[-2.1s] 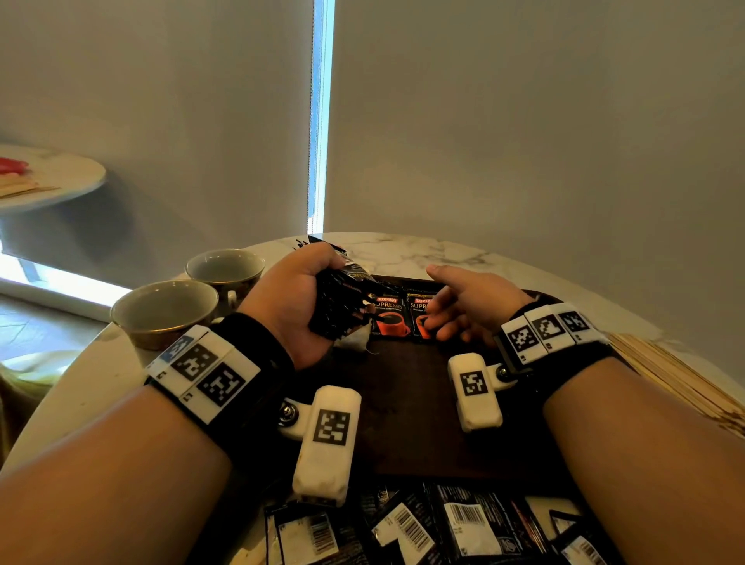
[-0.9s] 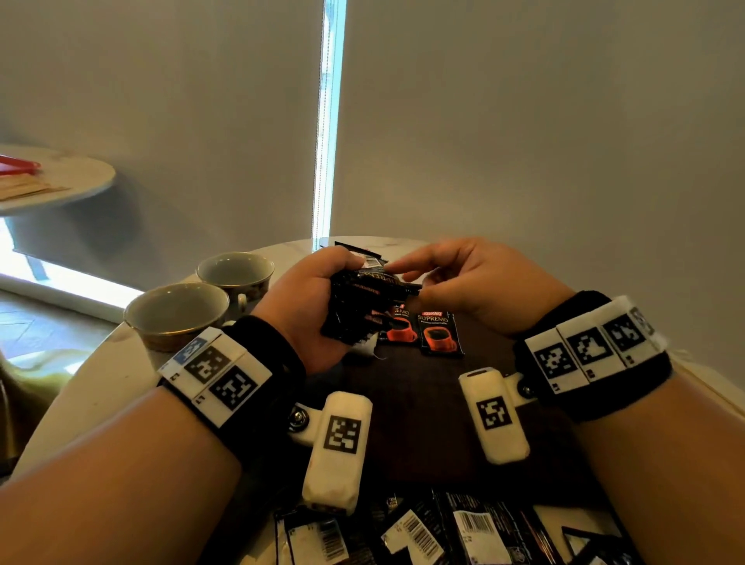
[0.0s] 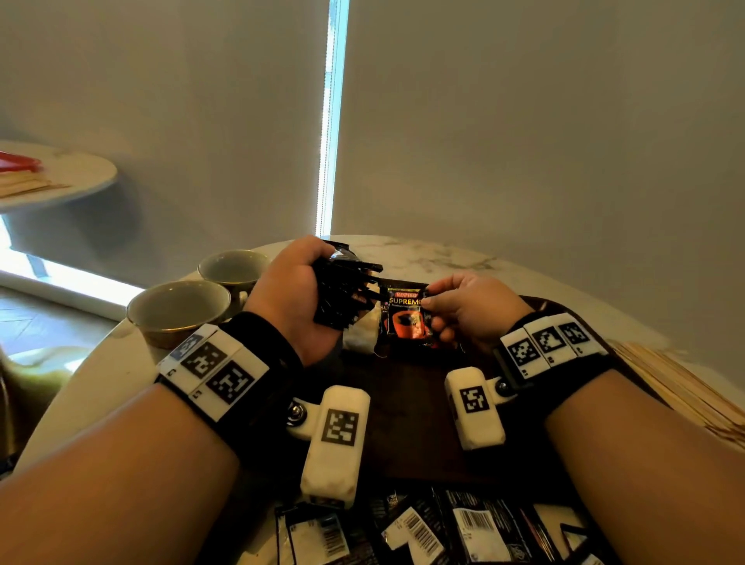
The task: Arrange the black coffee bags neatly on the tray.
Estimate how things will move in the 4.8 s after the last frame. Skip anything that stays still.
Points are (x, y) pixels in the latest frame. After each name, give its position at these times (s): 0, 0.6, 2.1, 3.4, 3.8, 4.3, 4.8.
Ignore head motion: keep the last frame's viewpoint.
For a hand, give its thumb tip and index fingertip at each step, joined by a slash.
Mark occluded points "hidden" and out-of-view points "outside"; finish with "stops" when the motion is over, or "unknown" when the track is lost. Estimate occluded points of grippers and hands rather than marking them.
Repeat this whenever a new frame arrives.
stack of black coffee bags: (343, 289) (343, 288) (357, 304) (355, 305) (354, 305) (358, 307) (367, 305)
black coffee bag with red cup print: (406, 315) (397, 327) stops
black coffee bag with red cup print: hidden hidden (379, 258) (443, 335) (441, 335) (442, 342) (442, 342)
left hand: (341, 250)/(354, 254) (343, 250)/(355, 255) (369, 252)/(390, 267) (367, 252)/(376, 262) (367, 252)/(376, 262) (365, 264)/(382, 263) (376, 241)/(403, 265)
right hand: (425, 306)/(429, 297) (421, 314)/(422, 304) (414, 268)/(412, 264) (453, 312)/(454, 317) (450, 310)/(453, 315) (462, 274)/(463, 281) (394, 315)/(379, 255)

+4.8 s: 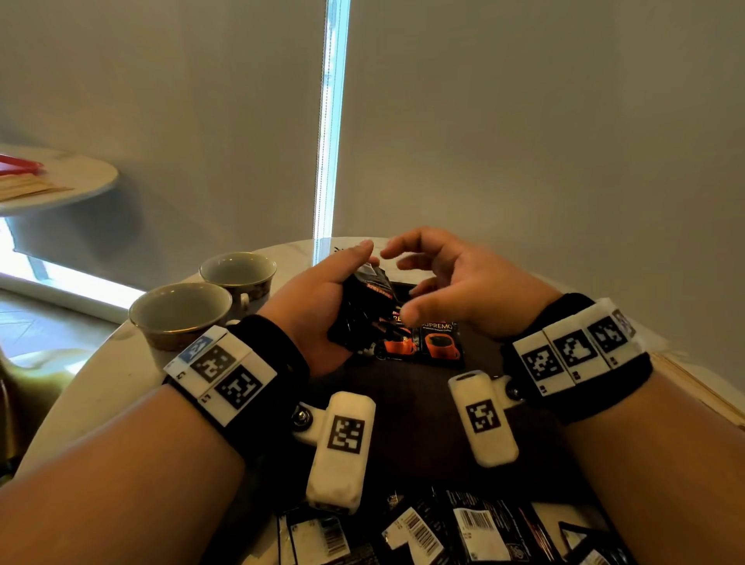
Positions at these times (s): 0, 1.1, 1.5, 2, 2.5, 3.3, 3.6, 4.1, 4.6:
stack of black coffee bags: (367, 306) (381, 293) (366, 279) (356, 288) (343, 287) (351, 304) (352, 303) (351, 300) (361, 293)
black coffee bag with red cup print: hidden hidden hidden (384, 251) (417, 319) (400, 341) stops
left hand: (376, 242)/(402, 267) (388, 275)/(423, 264) (362, 259)/(380, 260) (356, 259)/(381, 264) (338, 261)/(353, 263) (346, 279)/(354, 280) (348, 280)/(356, 284) (348, 276)/(357, 277) (361, 267)/(379, 274)
right hand: (394, 316)/(378, 257) (382, 348)/(382, 283) (409, 297)/(386, 257) (418, 254)/(402, 248) (431, 295)/(430, 295) (424, 313)/(418, 306) (417, 304)/(416, 301) (419, 290)/(424, 293) (404, 304)/(381, 270)

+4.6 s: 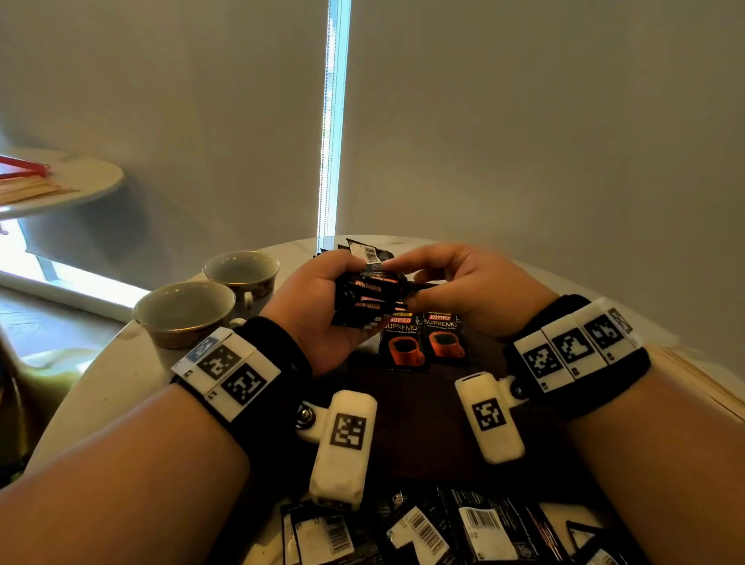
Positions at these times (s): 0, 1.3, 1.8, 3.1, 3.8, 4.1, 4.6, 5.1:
black coffee bag with red cup print: (393, 282) (457, 337) (449, 343) (454, 359) stops
black coffee bag with red cup print: hidden hidden hidden hidden hidden hidden (388, 285) (423, 289)
left hand: (364, 265)/(382, 271) (358, 256)/(374, 264) (359, 257)/(374, 265) (357, 243)/(371, 268) (370, 240)/(388, 264) (374, 241)/(399, 266) (363, 266)/(385, 263) (342, 264)/(353, 256)
right hand: (407, 302)/(384, 267) (456, 306)/(455, 315) (450, 309)/(452, 310) (457, 290)/(462, 303) (419, 312)/(399, 279) (403, 312)/(381, 271) (403, 287)/(387, 278) (439, 267)/(438, 265)

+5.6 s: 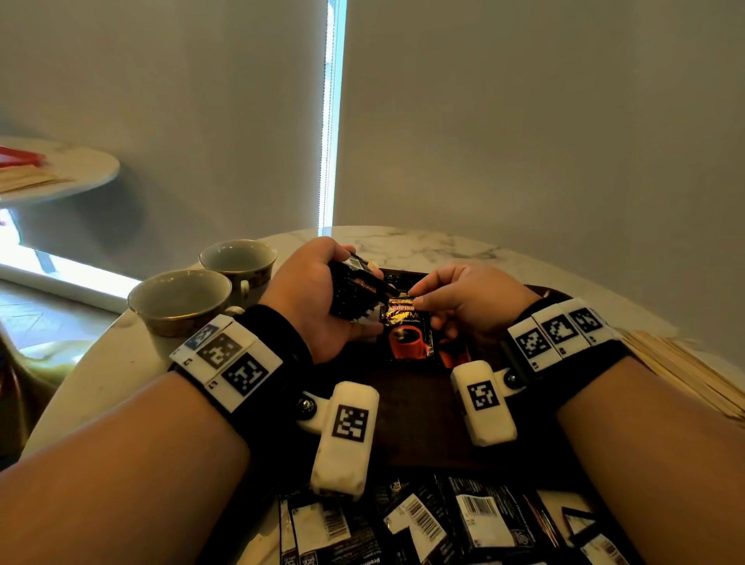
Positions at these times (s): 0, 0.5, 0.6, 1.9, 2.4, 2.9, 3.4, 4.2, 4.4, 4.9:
stack of black coffee bags: (355, 289) (365, 298) (367, 301) (369, 303) (369, 303) (373, 287) (367, 290) (362, 289) stops
black coffee bag with red cup print: hidden hidden hidden hidden hidden hidden (387, 280) (466, 325) (468, 327) (456, 339)
left hand: (349, 259)/(364, 247) (359, 264)/(378, 255) (363, 266)/(383, 261) (365, 270)/(385, 267) (367, 272)/(385, 267) (367, 269)/(376, 259) (367, 259)/(379, 258) (362, 265)/(371, 251) stops
right hand: (415, 307)/(413, 301) (416, 312)/(412, 306) (416, 312)/(412, 305) (411, 293)/(414, 297) (404, 293)/(401, 299) (421, 303)/(398, 265) (404, 284)/(395, 267) (462, 292)/(465, 301) (465, 297)/(464, 304) (460, 304)/(462, 310)

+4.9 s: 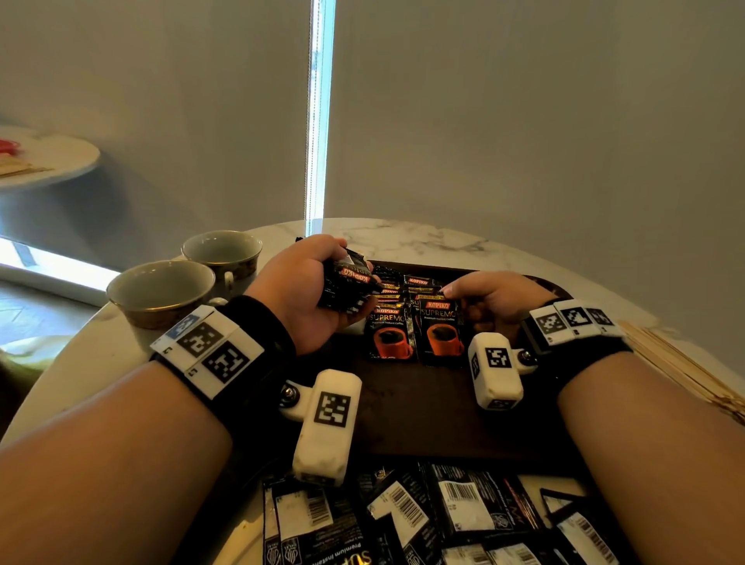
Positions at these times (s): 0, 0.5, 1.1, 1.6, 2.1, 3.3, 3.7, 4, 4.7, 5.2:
stack of black coffee bags: (346, 281) (348, 281) (349, 278) (347, 278) (347, 281) (375, 290) (375, 287) (362, 297) (348, 302) (345, 298)
black coffee bag with red cup print: hidden hidden hidden hidden hidden hidden (398, 282) (412, 261) (407, 328) (398, 341)
left hand: (347, 258)/(356, 244) (348, 258)/(357, 244) (348, 254)/(354, 243) (347, 255)/(353, 240) (347, 258)/(353, 243) (385, 249)/(398, 255) (382, 251)/(395, 250) (382, 245)/(394, 262) (365, 267)/(375, 261) (358, 265)/(368, 257)
right hand: (446, 295)/(448, 301) (445, 303)/(440, 304) (466, 230)/(461, 245) (465, 299)/(460, 348) (461, 298)/(446, 345) (413, 271)/(402, 268) (409, 303)/(396, 267) (433, 245)/(425, 253) (425, 311)/(419, 303) (420, 319)/(412, 311)

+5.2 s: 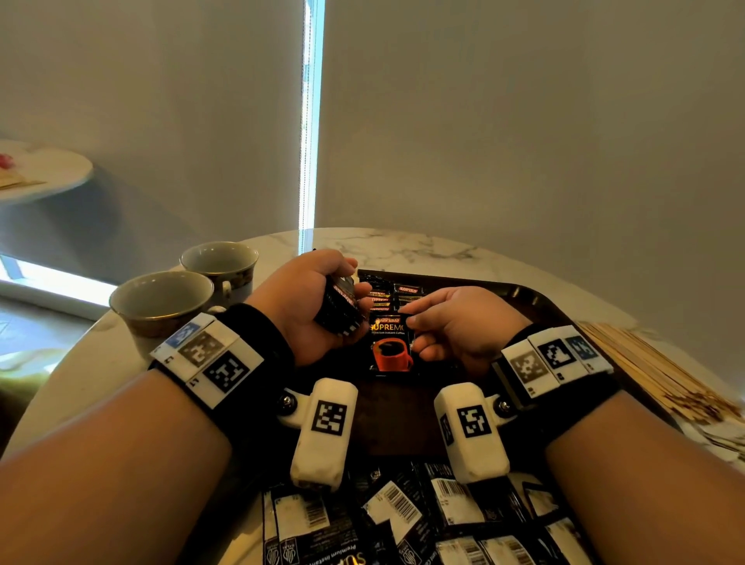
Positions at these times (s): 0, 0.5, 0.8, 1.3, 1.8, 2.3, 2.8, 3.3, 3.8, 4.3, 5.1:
stack of black coffee bags: (339, 305) (342, 316) (342, 318) (341, 317) (350, 295) (361, 290) (357, 294) (344, 299) (329, 294) (339, 304) (343, 312)
black coffee bag with red cup print: hidden hidden hidden hidden hidden (380, 291) (389, 279) (444, 297) (443, 334) (434, 346) (430, 346)
left hand: (351, 274)/(360, 266) (360, 286)/(370, 280) (360, 290)/(370, 283) (360, 284)/(367, 281) (344, 271)/(367, 255) (362, 269)/(377, 264) (358, 268)/(376, 266) (353, 267)/(365, 265) (344, 246)/(355, 267) (346, 264)/(376, 278) (347, 272)/(377, 290)
right hand: (411, 324)/(403, 317) (406, 325)/(400, 315) (406, 320)/(403, 313) (409, 313)/(407, 310) (404, 291)/(397, 277) (396, 309)/(380, 281) (410, 277)/(398, 270) (457, 270)/(449, 267) (445, 303)/(439, 308) (442, 308)/(439, 321) (436, 313)/(438, 317)

